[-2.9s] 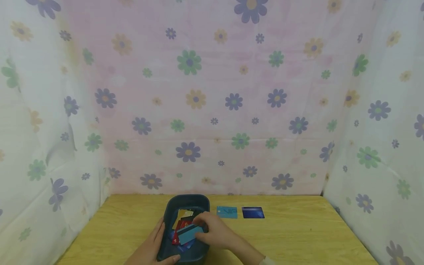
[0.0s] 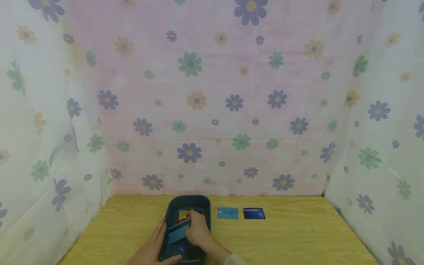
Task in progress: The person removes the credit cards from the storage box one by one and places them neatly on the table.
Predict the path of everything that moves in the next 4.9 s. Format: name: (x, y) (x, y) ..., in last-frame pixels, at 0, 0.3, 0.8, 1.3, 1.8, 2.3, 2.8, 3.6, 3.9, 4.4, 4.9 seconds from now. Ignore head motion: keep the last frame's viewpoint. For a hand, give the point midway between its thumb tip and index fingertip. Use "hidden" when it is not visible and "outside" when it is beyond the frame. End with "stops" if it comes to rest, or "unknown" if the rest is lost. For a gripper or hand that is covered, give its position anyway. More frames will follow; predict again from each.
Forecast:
light blue card with black stripe: (180, 232) (179, 231) (180, 229) (187, 227) (194, 226) (204, 223) (214, 221) (233, 222) (243, 220) (253, 218) (268, 215)
right hand: (183, 223) (181, 222) (184, 220) (191, 219) (196, 217) (207, 215) (217, 214) (236, 214) (246, 212) (256, 211) (272, 209)

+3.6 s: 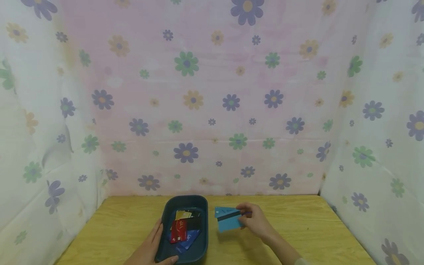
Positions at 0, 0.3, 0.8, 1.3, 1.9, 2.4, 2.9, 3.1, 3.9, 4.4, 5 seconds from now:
light blue card with black stripe: (230, 222) (240, 219) (250, 218) (265, 214) (273, 212) stops
right hand: (233, 214) (243, 212) (253, 211) (269, 208) (277, 206) (275, 208) (272, 208) (272, 208) (272, 209) (274, 208) (265, 210)

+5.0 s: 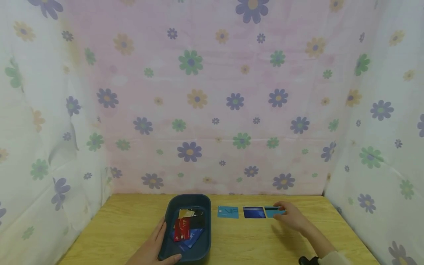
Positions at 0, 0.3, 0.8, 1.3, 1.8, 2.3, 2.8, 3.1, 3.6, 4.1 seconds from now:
right hand: (269, 210) (259, 214) (246, 220) (229, 227) (212, 227) (195, 229) (180, 232) (174, 231) (176, 227) (178, 228)

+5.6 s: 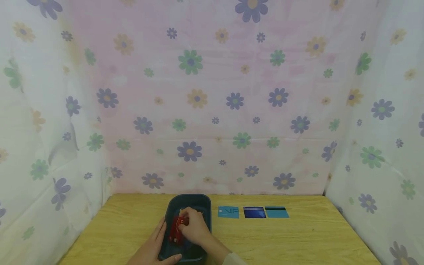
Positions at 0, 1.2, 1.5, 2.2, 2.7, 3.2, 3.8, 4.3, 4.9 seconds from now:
red VIP card: (178, 230) (205, 226) (209, 223) (225, 220) (230, 226) stops
right hand: (175, 222) (205, 221) (210, 221) (227, 219) (233, 225) stops

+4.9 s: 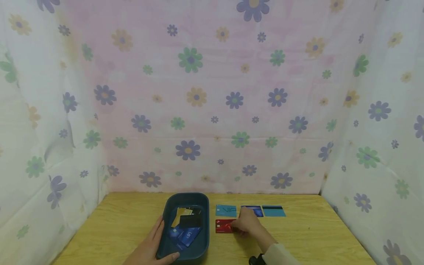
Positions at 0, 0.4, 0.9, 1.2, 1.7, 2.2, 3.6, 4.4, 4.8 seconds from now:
black card: (190, 221) (190, 221) (190, 221) (190, 221) (190, 221) (190, 221) (180, 226) (180, 222) (178, 220)
right hand: (231, 225) (230, 225) (230, 223) (221, 217) (206, 218) (189, 222) (182, 224) (181, 220) (179, 215)

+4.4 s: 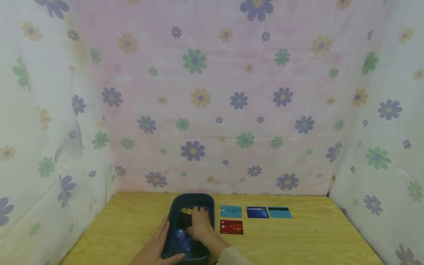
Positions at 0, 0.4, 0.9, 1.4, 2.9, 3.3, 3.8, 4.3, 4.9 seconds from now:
black card: (185, 222) (183, 220) (184, 217) (183, 216) (198, 216) (202, 218) (208, 218) (214, 220) (220, 220)
right hand: (186, 220) (184, 215) (183, 211) (183, 210) (199, 211) (203, 212) (209, 213) (214, 214) (220, 214)

